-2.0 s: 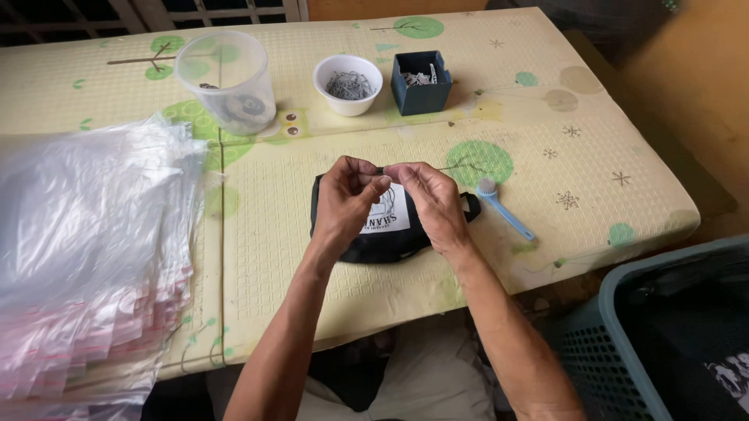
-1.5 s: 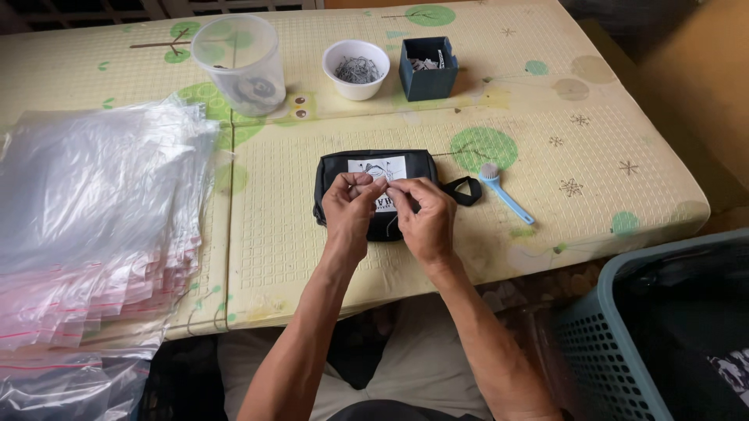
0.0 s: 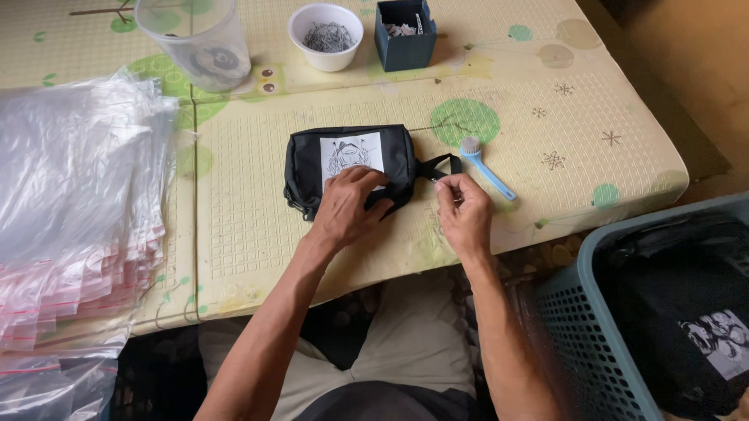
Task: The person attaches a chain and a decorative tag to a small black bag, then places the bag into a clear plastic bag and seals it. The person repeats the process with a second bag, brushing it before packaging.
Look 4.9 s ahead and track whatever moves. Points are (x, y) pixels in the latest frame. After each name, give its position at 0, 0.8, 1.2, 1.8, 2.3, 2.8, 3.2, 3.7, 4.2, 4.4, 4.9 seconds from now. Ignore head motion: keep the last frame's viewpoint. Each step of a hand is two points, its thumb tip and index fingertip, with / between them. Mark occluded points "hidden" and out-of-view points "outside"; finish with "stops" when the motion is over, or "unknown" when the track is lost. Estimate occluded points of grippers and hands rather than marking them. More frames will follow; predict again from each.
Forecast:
thin metal chain: (437, 184) (403, 194) (398, 194) (401, 190) (393, 185) (396, 182) (392, 180) stops
left hand: (387, 205)/(387, 184) (386, 200)/(393, 194) (389, 202)/(393, 197) (391, 199)/(390, 198) (387, 190)/(382, 189) (391, 182)/(378, 167) (389, 180)/(380, 173) (388, 185)/(376, 169) stops
right hand: (442, 186)/(439, 188) (409, 193)/(406, 196) (404, 192)/(401, 195) (407, 193)/(404, 193) (397, 188)/(395, 188) (399, 183)/(397, 184) (395, 185)/(395, 180) (397, 184)/(393, 186) stops

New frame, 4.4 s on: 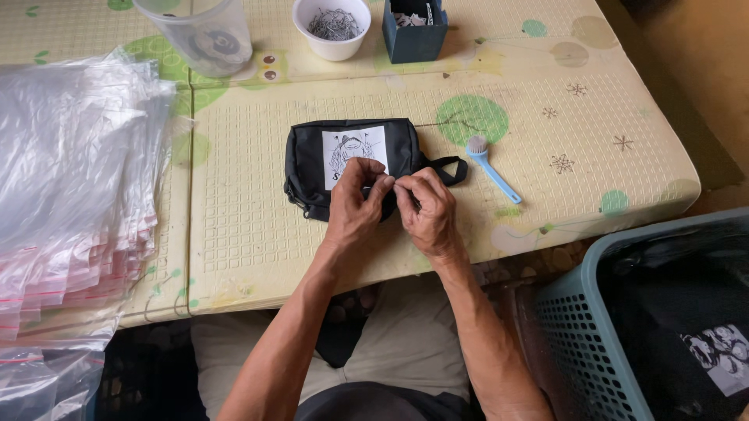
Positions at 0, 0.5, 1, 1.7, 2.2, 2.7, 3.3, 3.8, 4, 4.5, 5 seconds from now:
small black bag with white printed patch: (351, 165) (352, 166) (348, 168) (311, 165) (305, 163) (302, 156) stops
thin metal chain: (394, 181) (393, 183) (389, 182) (352, 175) (349, 176) (344, 168) stops
left hand: (388, 178)/(380, 170) (388, 180)/(377, 166) (384, 182)/(384, 175) (345, 175)/(345, 169) (258, 58)/(252, 54) (185, 22)/(184, 17) (188, 9)/(197, 3) (189, 13)/(198, 22) (183, 19)/(195, 31) (184, 30)/(195, 32) (181, 19)/(186, 11)
right hand: (398, 183)/(397, 184) (397, 183)/(397, 186) (391, 183)/(391, 188) (356, 176)/(355, 181) (351, 173)/(351, 179) stops

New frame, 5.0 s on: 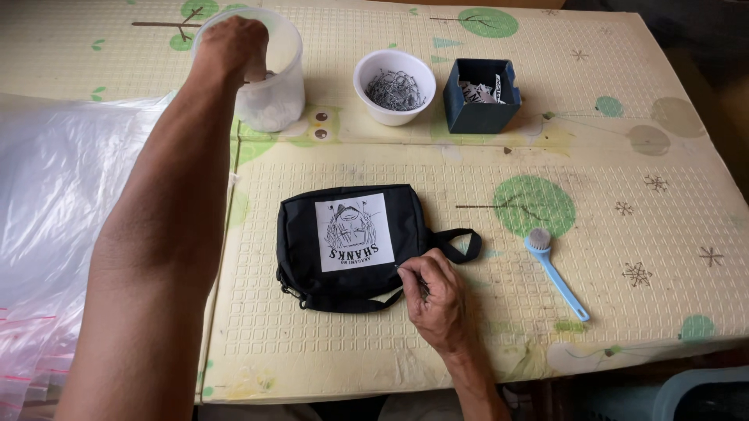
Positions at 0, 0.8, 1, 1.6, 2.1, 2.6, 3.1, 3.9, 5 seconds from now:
skull-and-crossbones decorative tag: (268, 74) (342, 197) (356, 243) (376, 261) (384, 270) (386, 282) (397, 290) (392, 288) (392, 280)
left hand: (242, 72)/(248, 64) (328, 196)/(339, 188) (364, 294)/(347, 227) (374, 261)/(368, 258) (388, 275)/(385, 268) (390, 283)/(392, 278) (401, 284)/(400, 277) (390, 269)/(395, 262) (402, 292)/(408, 273)

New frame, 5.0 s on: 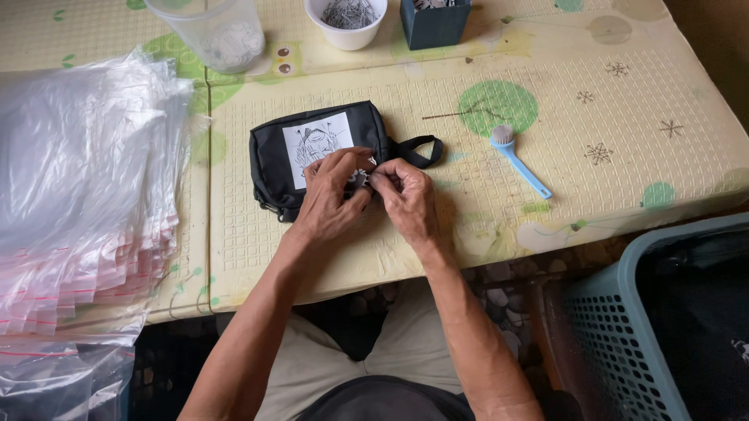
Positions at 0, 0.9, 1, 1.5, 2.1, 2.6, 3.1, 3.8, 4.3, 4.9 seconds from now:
thin metal chain: (372, 163) (372, 178) (374, 179) (371, 178) (383, 184) (383, 182) (383, 180) (381, 180) (384, 181) (377, 179)
left hand: (368, 189)/(372, 172) (367, 188)/(371, 177) (366, 186)/(371, 176) (367, 182)/(370, 176) (367, 182)/(367, 176) (365, 177)/(366, 174) stops
right hand: (373, 175)/(370, 179) (380, 172)/(376, 178) (384, 169)/(379, 176) (377, 175)/(377, 176) (396, 168)/(388, 169) (397, 186)/(394, 172) (393, 184)/(390, 171) (395, 181)/(383, 175) (397, 188)/(391, 172) (384, 182)/(384, 176)

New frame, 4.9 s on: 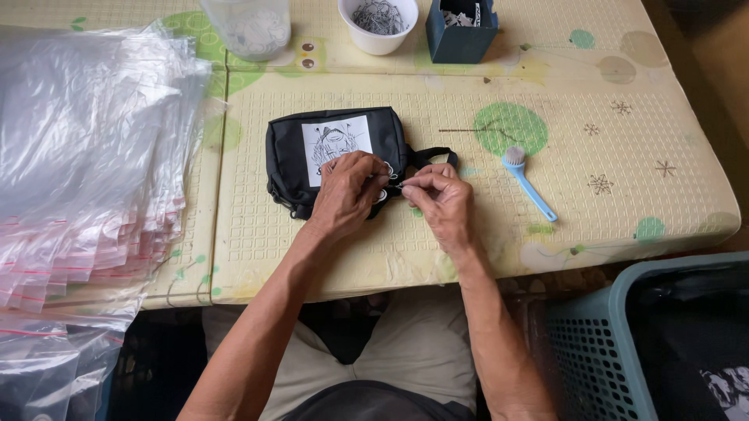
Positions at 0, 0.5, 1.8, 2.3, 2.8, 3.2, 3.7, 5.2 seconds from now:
skull-and-crossbones decorative tag: (382, 181) (382, 181) (378, 183) (378, 181) (378, 182) (385, 174) (386, 175) (393, 203)
left hand: (386, 179)/(384, 178) (386, 180)/(384, 179) (384, 186)/(383, 184) (385, 185)/(384, 182) (384, 186)/(385, 182) (386, 189)/(387, 184) (386, 184)/(388, 182) (397, 191)/(392, 187)
right hand: (404, 189)/(404, 182) (397, 188)/(400, 179) (394, 177)/(394, 173) (416, 185)/(412, 187) (419, 176)/(415, 180) (407, 172)/(403, 176) (413, 192)/(412, 179) (411, 179)/(410, 181)

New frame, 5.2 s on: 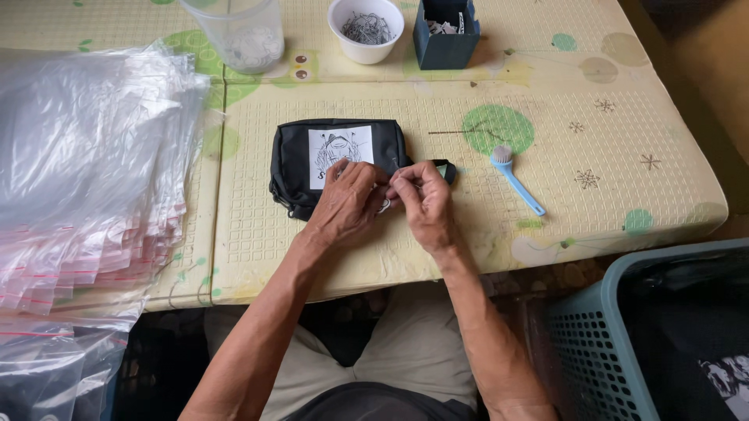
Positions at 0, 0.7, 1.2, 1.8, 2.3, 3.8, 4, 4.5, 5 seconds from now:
thin metal chain: (389, 187) (407, 172) (400, 178) (407, 188) (411, 184) (395, 210) (397, 207) (401, 205) (398, 188)
skull-and-crossbones decorative tag: (384, 202) (381, 194) (383, 185) (392, 192) (394, 185) stops
left hand: (387, 191)/(382, 187) (395, 204)/(396, 186) (389, 203)/(396, 189) (391, 202)/(399, 192) (397, 201)/(397, 198) stops
right hand: (399, 178)/(398, 180) (408, 185)/(410, 184) (404, 191)/(406, 193) (418, 191)/(421, 194) (417, 189)/(419, 192) (405, 201)/(403, 202) (407, 207)/(403, 207) (408, 208)/(409, 191) (393, 203)/(390, 203)

